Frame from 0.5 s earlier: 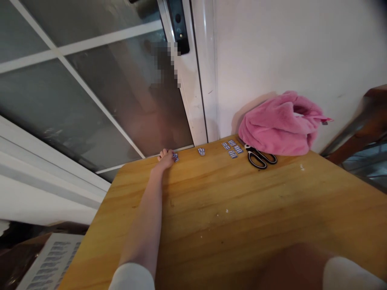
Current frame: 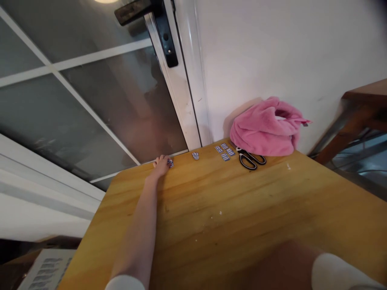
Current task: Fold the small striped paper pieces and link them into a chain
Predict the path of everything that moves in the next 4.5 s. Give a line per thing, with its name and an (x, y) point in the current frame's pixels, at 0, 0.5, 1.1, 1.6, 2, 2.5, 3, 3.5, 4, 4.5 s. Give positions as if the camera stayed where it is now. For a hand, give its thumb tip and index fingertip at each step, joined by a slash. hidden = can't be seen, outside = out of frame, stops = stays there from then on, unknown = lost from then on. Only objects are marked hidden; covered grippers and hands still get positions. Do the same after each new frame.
striped paper piece: (171, 163) (179, 183) (189, 208) (192, 211) (194, 212) stops
left hand: (170, 163)/(171, 161) (176, 185)/(176, 185) (185, 214)/(186, 216) (190, 218)/(188, 218) (192, 221)/(191, 211) (192, 216)/(193, 217) (193, 218)/(194, 217) (193, 217)/(194, 220) (193, 218)/(195, 219) (192, 215)/(192, 219)

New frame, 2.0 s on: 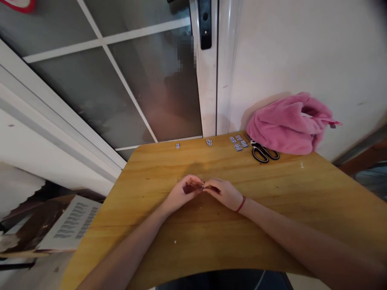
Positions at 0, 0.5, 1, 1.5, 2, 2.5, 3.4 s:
striped paper piece: (203, 185) (202, 188) (201, 188) (203, 189) (202, 189) (203, 188) (247, 151)
left hand: (200, 191)/(200, 184) (200, 189)/(201, 191) (201, 191)/(202, 191) (201, 191)/(201, 193) (201, 191)/(202, 192) (200, 189)/(199, 192) (195, 188)/(196, 190)
right hand: (205, 190)/(203, 190) (207, 188)/(206, 188) (204, 191)/(204, 189) (206, 190)/(205, 189) (207, 191)/(206, 189) (206, 187)/(207, 189) (249, 154)/(248, 151)

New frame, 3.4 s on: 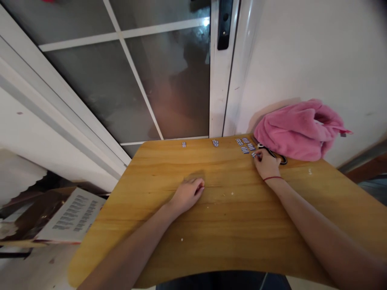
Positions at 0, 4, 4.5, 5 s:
striped paper piece: (215, 143) (185, 145) (192, 153) (204, 165)
striped paper piece: (184, 145) hidden hidden (196, 166)
left hand: (202, 187)/(203, 190) (185, 144)/(180, 147) unknown

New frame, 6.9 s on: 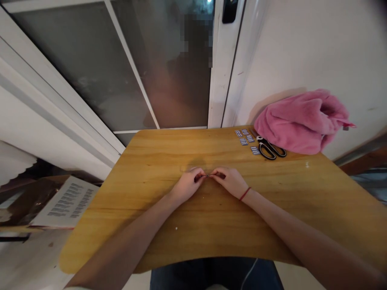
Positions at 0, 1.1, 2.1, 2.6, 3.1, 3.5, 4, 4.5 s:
left hand: (205, 177)/(205, 180) (205, 173)/(207, 171) stops
right hand: (211, 176)/(211, 177) (215, 174)/(211, 170) (216, 170)/(212, 171) (215, 172)/(211, 171) (214, 173)/(210, 172) (213, 174)/(209, 172) (214, 174)/(209, 171) (211, 177)/(208, 174)

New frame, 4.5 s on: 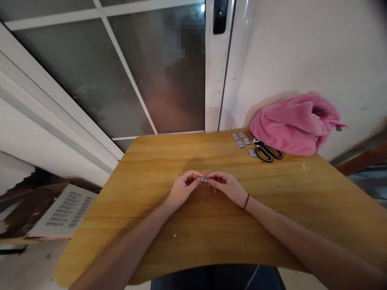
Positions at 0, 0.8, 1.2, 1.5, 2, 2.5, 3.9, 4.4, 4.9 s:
striped paper piece: (204, 180) (243, 151) (243, 151) (243, 151) (243, 152) (246, 154) stops
right hand: (209, 182)/(205, 179) (247, 153)/(244, 151) (246, 155)/(244, 155) (246, 155)/(243, 155) (247, 155)/(244, 155) (251, 156)/(244, 154) unknown

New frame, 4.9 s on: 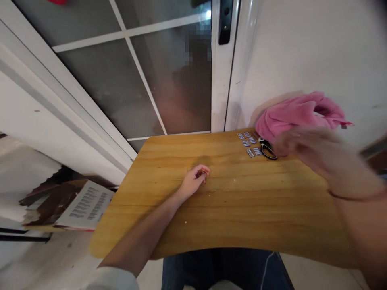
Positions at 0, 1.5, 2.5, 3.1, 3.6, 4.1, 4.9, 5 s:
striped paper piece: (257, 151) hidden (235, 190) (231, 194) stops
left hand: (207, 174)/(209, 173) (206, 175)/(211, 175) (203, 192)/(204, 178) (203, 200)/(204, 193) (219, 193)/(215, 189) (198, 202)/(197, 194) (215, 211)/(215, 203) (214, 216)/(215, 206)
right hand: (269, 132)/(265, 141) (209, 166)/(213, 151) (225, 171)/(219, 169) (224, 167)/(220, 165) (229, 163)/(225, 160) (228, 165)/(225, 161) (228, 168)/(224, 166) (227, 169)/(223, 168)

